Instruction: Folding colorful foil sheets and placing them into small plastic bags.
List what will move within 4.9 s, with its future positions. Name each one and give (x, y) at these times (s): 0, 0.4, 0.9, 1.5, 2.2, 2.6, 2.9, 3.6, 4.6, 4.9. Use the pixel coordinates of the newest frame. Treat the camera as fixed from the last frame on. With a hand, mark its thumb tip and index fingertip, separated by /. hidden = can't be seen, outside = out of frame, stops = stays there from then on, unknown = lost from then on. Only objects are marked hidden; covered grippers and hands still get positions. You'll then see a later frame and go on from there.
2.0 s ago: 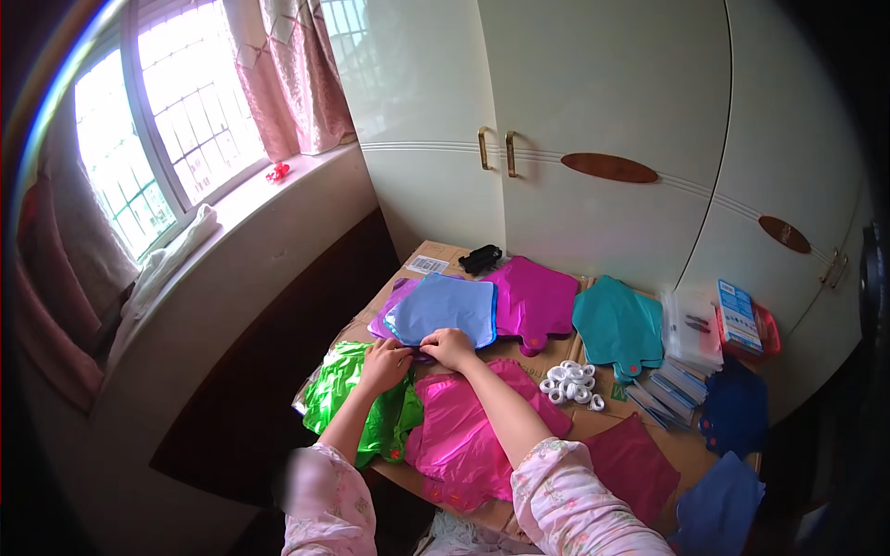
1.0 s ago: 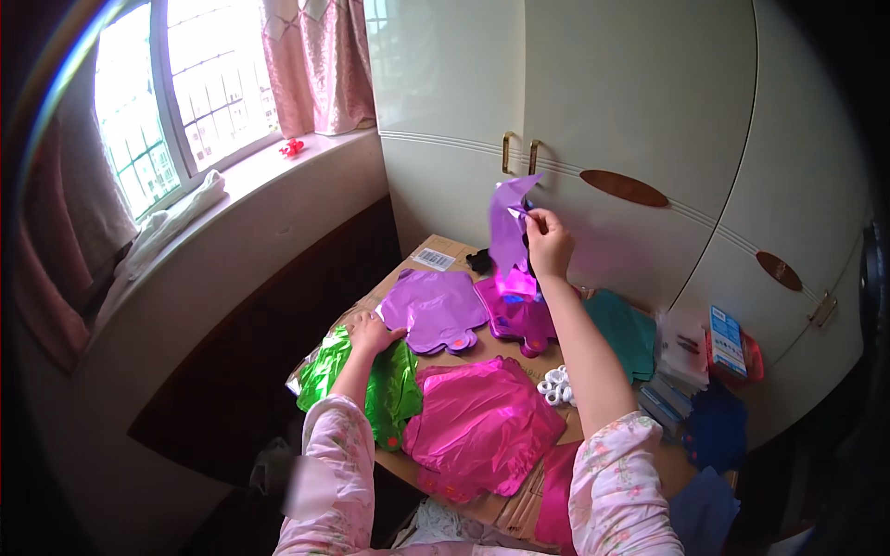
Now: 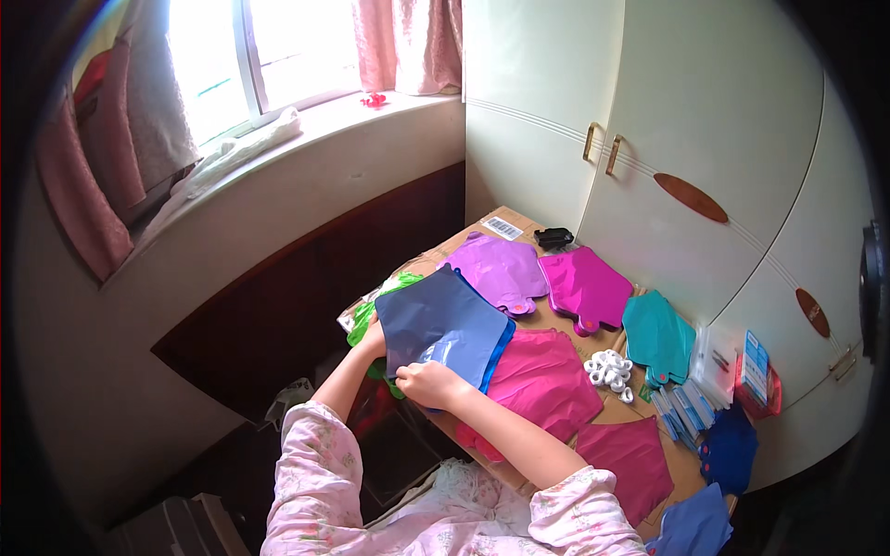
stack of colorful foil sheets: (444, 331) (442, 330) (440, 329) (441, 325) (585, 278) (737, 399) (681, 486) (613, 486) stops
green foil sheet: (375, 317) (375, 317) (381, 325) (388, 324) (578, 249) (753, 367) (730, 463) (635, 432) (642, 428) (630, 431)
left hand: (410, 341)/(415, 315) (379, 332)/(374, 310) (388, 382)/(393, 378) (397, 377)/(373, 336) (395, 375)/(379, 333) (407, 386)/(405, 344) (537, 464)/(555, 429) (556, 463)/(568, 455) (570, 460)/(578, 456) (569, 461)/(578, 454)
right hand: (407, 388)/(411, 385) (408, 384)/(410, 382) (405, 375)/(408, 367) (415, 364)/(417, 360) (628, 260)/(628, 259) (797, 379)/(799, 379) (613, 512)/(616, 516) (621, 534)/(651, 524) (628, 510)/(652, 497) (650, 466)/(668, 454)

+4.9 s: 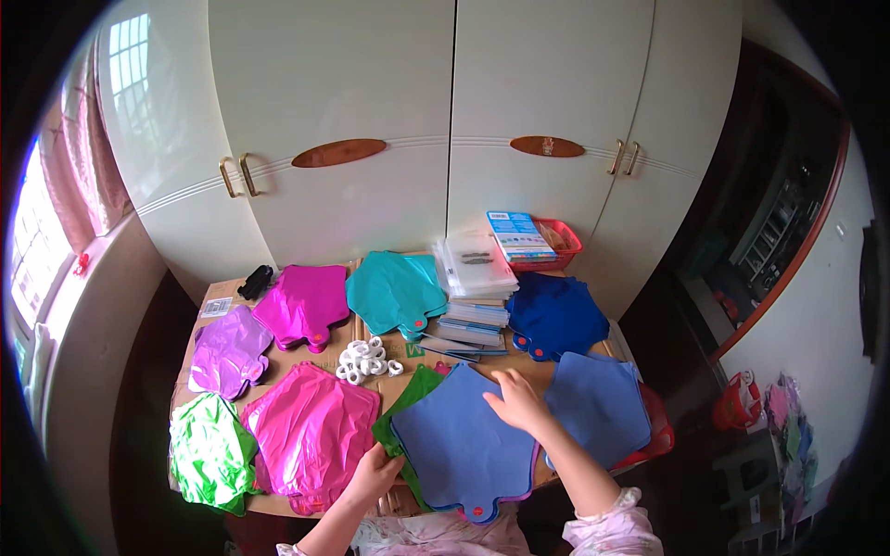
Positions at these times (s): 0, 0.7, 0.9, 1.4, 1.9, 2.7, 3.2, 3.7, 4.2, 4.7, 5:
stack of colorful foil sheets: (463, 439) (476, 451) (477, 454) (470, 457) (469, 443) (452, 446) (452, 444) (444, 451) (451, 457) stops
green foil sheet: (407, 406) (419, 458) (420, 455) (417, 413) (407, 408) (391, 413) (395, 409) (393, 413) hidden hidden hidden
left hand: (402, 456)/(407, 444) (404, 466)/(421, 445) (407, 465)/(424, 443) (399, 454)/(397, 427) (415, 464)/(390, 424) (422, 533)/(415, 507) (481, 510)/(489, 501) (459, 513)/(485, 511) (467, 518)/(473, 525) (452, 517)/(479, 525) (456, 515)/(478, 524)
right hand: (485, 397)/(494, 372) (470, 401)/(478, 375) (467, 403)/(472, 376) (469, 396)/(470, 385) (454, 370)/(456, 363) (448, 369)/(450, 357) (478, 403)/(483, 382) (478, 418)/(481, 395) (471, 406)/(472, 381) (460, 401)/(457, 379) (446, 381)/(454, 386)

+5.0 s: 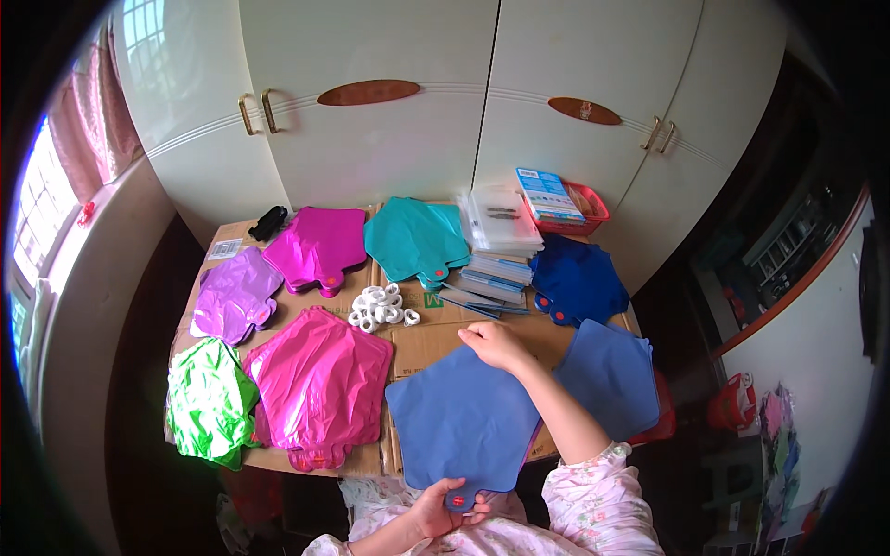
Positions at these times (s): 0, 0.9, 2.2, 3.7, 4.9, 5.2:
stack of colorful foil sheets: (462, 418) (465, 423) (468, 414) (469, 420) (482, 418) (483, 419)
left hand: (459, 479)/(480, 490) (467, 473)/(492, 487) (476, 472)/(488, 483) (421, 410)/(401, 410) (468, 428)/(457, 423) (454, 433)/(458, 406)
right hand: (461, 337)/(468, 342) (462, 341)/(474, 346) (449, 422)/(449, 403) (452, 423)/(442, 387) (473, 396)/(480, 393) (473, 398)/(478, 392)

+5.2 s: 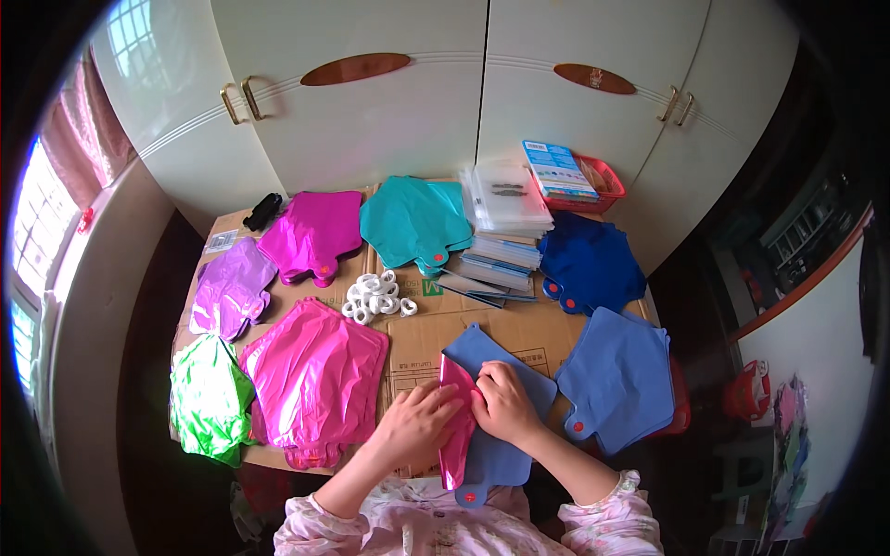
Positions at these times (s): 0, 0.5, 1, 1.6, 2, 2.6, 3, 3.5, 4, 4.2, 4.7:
stack of colorful foil sheets: (485, 416) (486, 416) (486, 416) (486, 416) (487, 416) (483, 405) (483, 390) stops
left hand: (454, 431)/(458, 402) (454, 443)/(455, 387) (456, 445)/(452, 383) (457, 445)/(459, 387) (456, 438)/(458, 382) (438, 383)/(439, 345) (440, 387)/(436, 335) (443, 447)/(441, 379) (455, 432)/(441, 360) (452, 414)/(436, 339) (451, 418)/(454, 347)
right hand: (475, 393)/(480, 387) (476, 390)/(483, 386) (476, 389)/(483, 383) (479, 387)/(483, 377) (479, 400)/(471, 389) (474, 396)/(467, 382) (470, 382)/(465, 364) (463, 420)/(465, 362) (468, 433)/(464, 362) (467, 433)/(465, 362) (452, 450)/(460, 407)

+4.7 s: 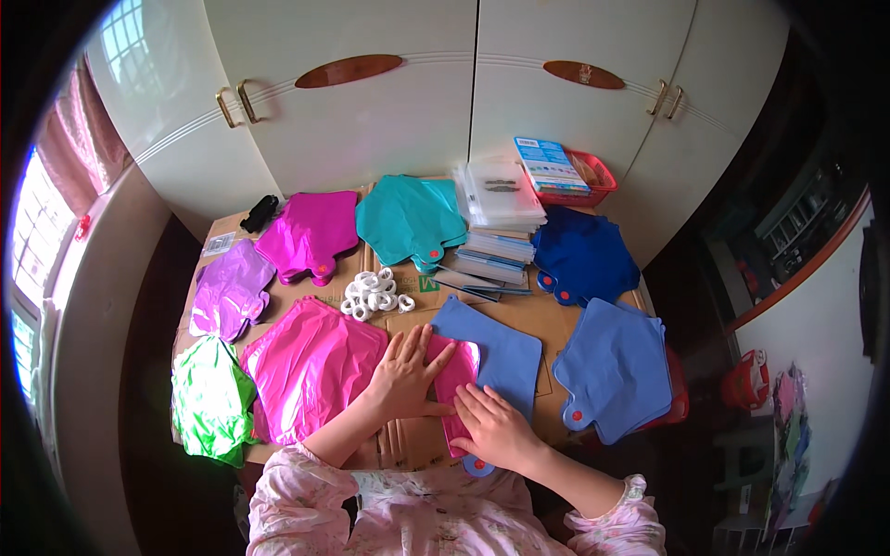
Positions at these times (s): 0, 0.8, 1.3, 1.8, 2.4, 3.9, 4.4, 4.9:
stack of colorful foil sheets: (484, 379) (480, 384) (481, 383) (482, 388) (484, 387) (454, 377) stops
left hand: (451, 411)/(452, 341) (454, 451)/(456, 372) (451, 424)/(444, 353) (462, 444)/(481, 380) (464, 444)/(472, 375) (458, 429)/(451, 370) (448, 359)/(435, 355) (435, 357)/(431, 352)
right hand: (453, 442)/(459, 400) (458, 459)/(460, 410) (458, 463)/(460, 413) (491, 354)/(504, 327) (488, 351)/(495, 337) (465, 394)/(466, 362) (461, 395)/(463, 369) (459, 409)/(460, 381)

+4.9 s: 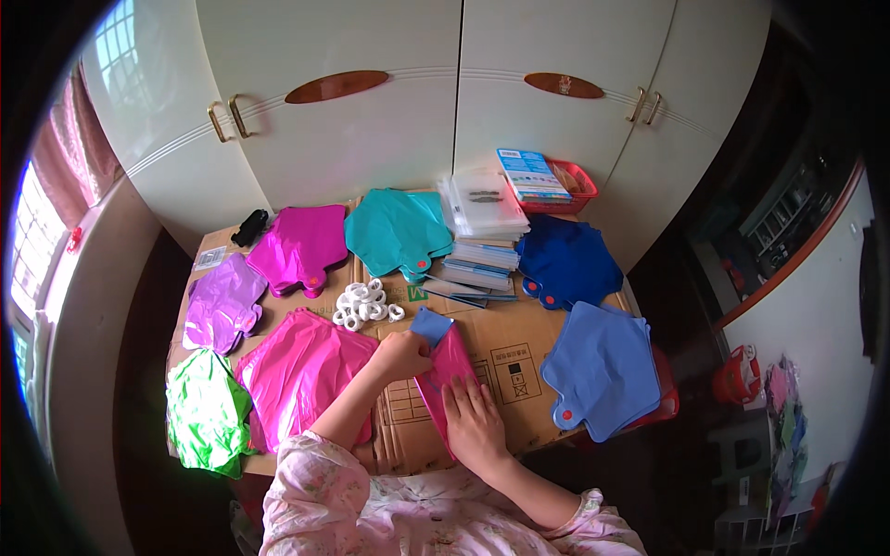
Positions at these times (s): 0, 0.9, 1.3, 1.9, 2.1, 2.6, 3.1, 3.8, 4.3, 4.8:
left hand: (426, 364)/(422, 360) (423, 369)/(416, 361) (424, 369)/(416, 361) (458, 395)/(473, 382) (453, 388)/(464, 365) (448, 360)/(447, 327) (467, 359)/(444, 316) (458, 358)/(438, 318) (461, 362)/(441, 317) (465, 423)/(477, 402)
right hand: (452, 413)/(451, 386) (453, 418)/(444, 389) (451, 418)/(443, 391) (448, 419)/(445, 398) (448, 420)/(444, 398) (452, 421)/(443, 392) (471, 444)/(458, 417) (478, 404)/(468, 366) (496, 433)/(483, 416) (482, 440)/(479, 420)

